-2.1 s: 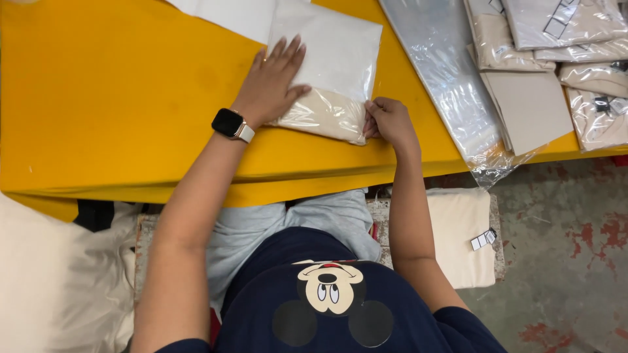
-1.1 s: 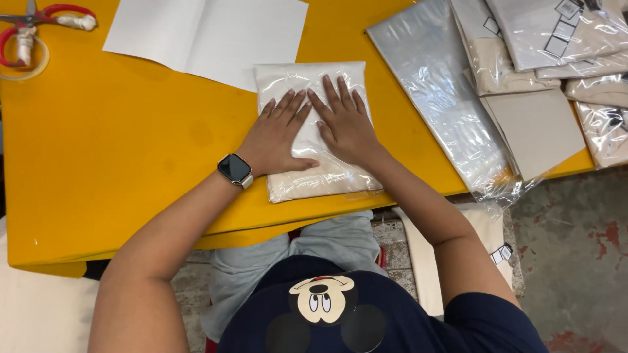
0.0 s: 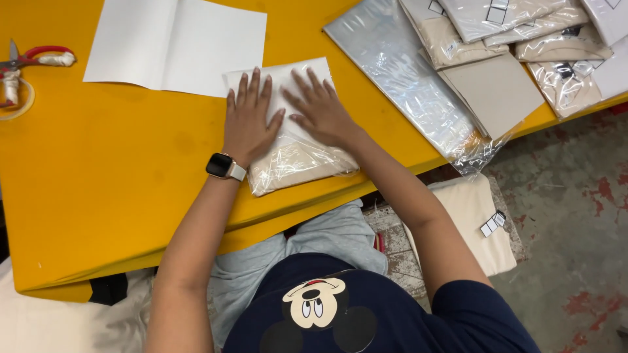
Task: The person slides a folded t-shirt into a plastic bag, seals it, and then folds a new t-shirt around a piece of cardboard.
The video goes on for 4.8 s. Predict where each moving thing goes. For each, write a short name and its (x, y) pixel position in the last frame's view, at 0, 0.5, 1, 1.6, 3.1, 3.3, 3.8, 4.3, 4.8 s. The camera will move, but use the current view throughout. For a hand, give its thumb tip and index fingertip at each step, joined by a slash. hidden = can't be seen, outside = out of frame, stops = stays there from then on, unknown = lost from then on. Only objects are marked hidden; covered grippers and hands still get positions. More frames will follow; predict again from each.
folded cream t-shirt in clear plastic bag: (291, 126) (289, 124) (282, 121) (282, 119) (267, 117) (268, 120) (275, 121) (268, 118) (278, 123)
left hand: (284, 110)/(271, 78) (281, 114)/(272, 92) (242, 87)/(220, 65) (258, 100)/(245, 80) (275, 171)/(256, 135) (273, 171)/(256, 133) (214, 172)/(186, 153) (283, 118)/(262, 90) (284, 113)/(263, 94)
right hand: (289, 116)/(279, 90) (288, 115)/(278, 94) (345, 172)/(343, 106) (345, 123)/(357, 140) (335, 160)/(344, 158) (340, 158)/(346, 160) (351, 147)/(359, 149) (279, 118)/(265, 90) (285, 114)/(269, 89)

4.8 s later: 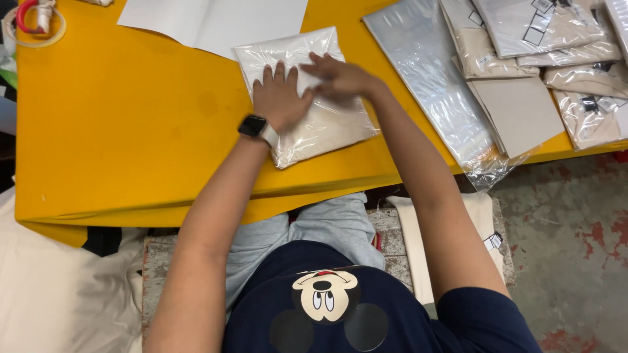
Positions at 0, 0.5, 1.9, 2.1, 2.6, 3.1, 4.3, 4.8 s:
folded cream t-shirt in clear plastic bag: (306, 96) (340, 31) (382, 131) (475, 95) outside outside stops
cream t-shirt with hang tags: (54, 294) (54, 294) (54, 294) (54, 294) (54, 294) (54, 294) (54, 294) (17, 335)
left hand: (312, 89)/(294, 68) (251, 18)/outside (378, 150)/(387, 116) (366, 117)/(370, 96) (372, 126)/(377, 112) (369, 137)/(373, 126) outside outside
right hand: (313, 90)/(300, 63) (405, 22)/(418, 9) (396, 194)/(397, 181) (497, 160)/(512, 142) (578, 11)/(570, 24) outside (225, 109)/(211, 82) (207, 130)/(192, 120)

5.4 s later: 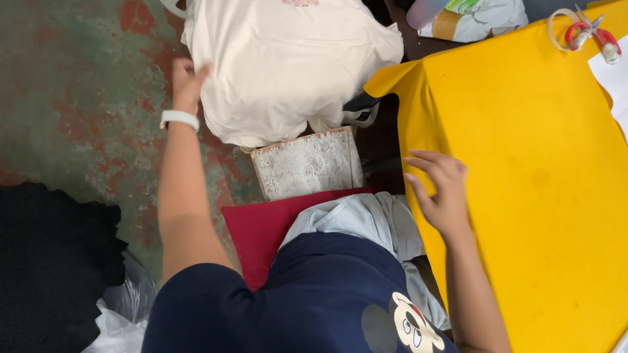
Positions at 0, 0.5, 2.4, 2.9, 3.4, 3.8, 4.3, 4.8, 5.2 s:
cream t-shirt with hang tags: (285, 54) (289, 64) outside outside (573, 223) (513, 192) (515, 216) (545, 242) (576, 244)
left hand: (209, 71)/(198, 69) (233, 103)/(220, 92) unknown
right hand: (406, 174)/(405, 163) (304, 140)/(295, 107) (550, 73)/(526, 78) outside outside outside outside outside outside/(600, 352)

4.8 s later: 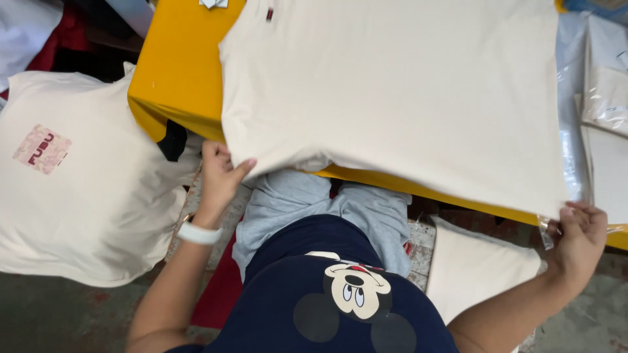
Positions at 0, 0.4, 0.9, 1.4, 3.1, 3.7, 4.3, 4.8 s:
cream t-shirt with hang tags: (392, 83) (391, 79) (388, 91) (380, 77) (377, 70) stops
grey cardboard sheet: (610, 176) (610, 176) (610, 176) (610, 176) (610, 176) outside (455, 90) (304, 74)
left hand: (254, 161)/(229, 152) (251, 131)/(253, 101) outside outside (249, 99)/(224, 68) (367, 184)/(382, 150) (316, 118)/(334, 101) (249, 92)/(241, 67)
right hand: (564, 209)/(572, 208) (491, 133)/(496, 120) outside outside unknown

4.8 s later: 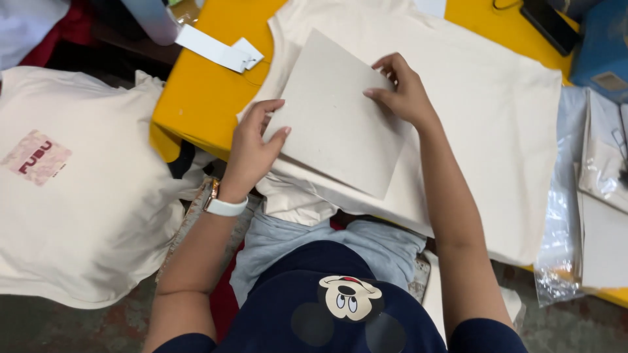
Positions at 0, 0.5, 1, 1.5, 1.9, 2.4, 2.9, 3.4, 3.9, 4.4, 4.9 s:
cream t-shirt with hang tags: (417, 132) (417, 132) (405, 124) (407, 130) (407, 121) (411, 125) (404, 125) (418, 116) (417, 113) (412, 104) (413, 107)
grey cardboard sheet: (339, 113) (318, 93) (316, 91) (351, 63) stops
left hand: (287, 128)/(282, 102) (253, 104)/(243, 85) (256, 129)/(235, 120) (219, 130)/(220, 123) (269, 181)/(265, 175) (289, 213)/(288, 198) (285, 238)/(289, 226) (309, 32)/(286, 43) (302, 45)/(279, 52) (303, 37)/(285, 44) (298, 34)/(283, 42)
right hand: (369, 94)/(377, 70) (330, 76)/(335, 41) (307, 144)/(289, 100) (308, 147)/(290, 102) (304, 150)/(285, 104) (305, 146)/(288, 103) (311, 143)/(288, 104) (320, 122)/(309, 84) (340, 140)/(334, 103) (489, 247)/(500, 253) (518, 238)/(495, 243)

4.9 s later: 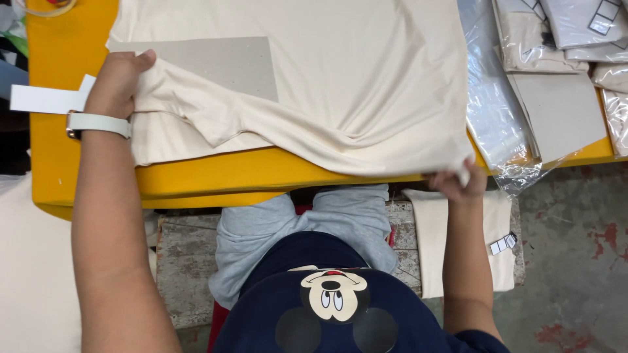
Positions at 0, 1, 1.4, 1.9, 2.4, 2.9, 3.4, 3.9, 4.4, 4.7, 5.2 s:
cream t-shirt with hang tags: (304, 74) (299, 56) (297, 61) (296, 61) (294, 61) (295, 65) (280, 77) (283, 83) (282, 78) (281, 66) (294, 59)
left hand: (154, 50)/(142, 65) (150, 49)/(146, 59) (151, 51)/(147, 62) (153, 50)/(144, 63) (154, 52)/(156, 63) (164, 58)/(149, 72) (72, 85)/(57, 92) (122, 166)/(79, 155) (128, 154)/(93, 144) (178, 96)/(159, 62) (179, 95)/(156, 59)
right hand: (464, 158)/(444, 172) (446, 75)/(457, 62) (458, 97)/(474, 101) (475, 69)/(490, 72) (346, 49)/(345, 28) (217, 92)/(204, 101) (176, 104)/(154, 109) (182, 103)/(160, 110) (185, 101)/(160, 109) (178, 102)/(164, 107) outside

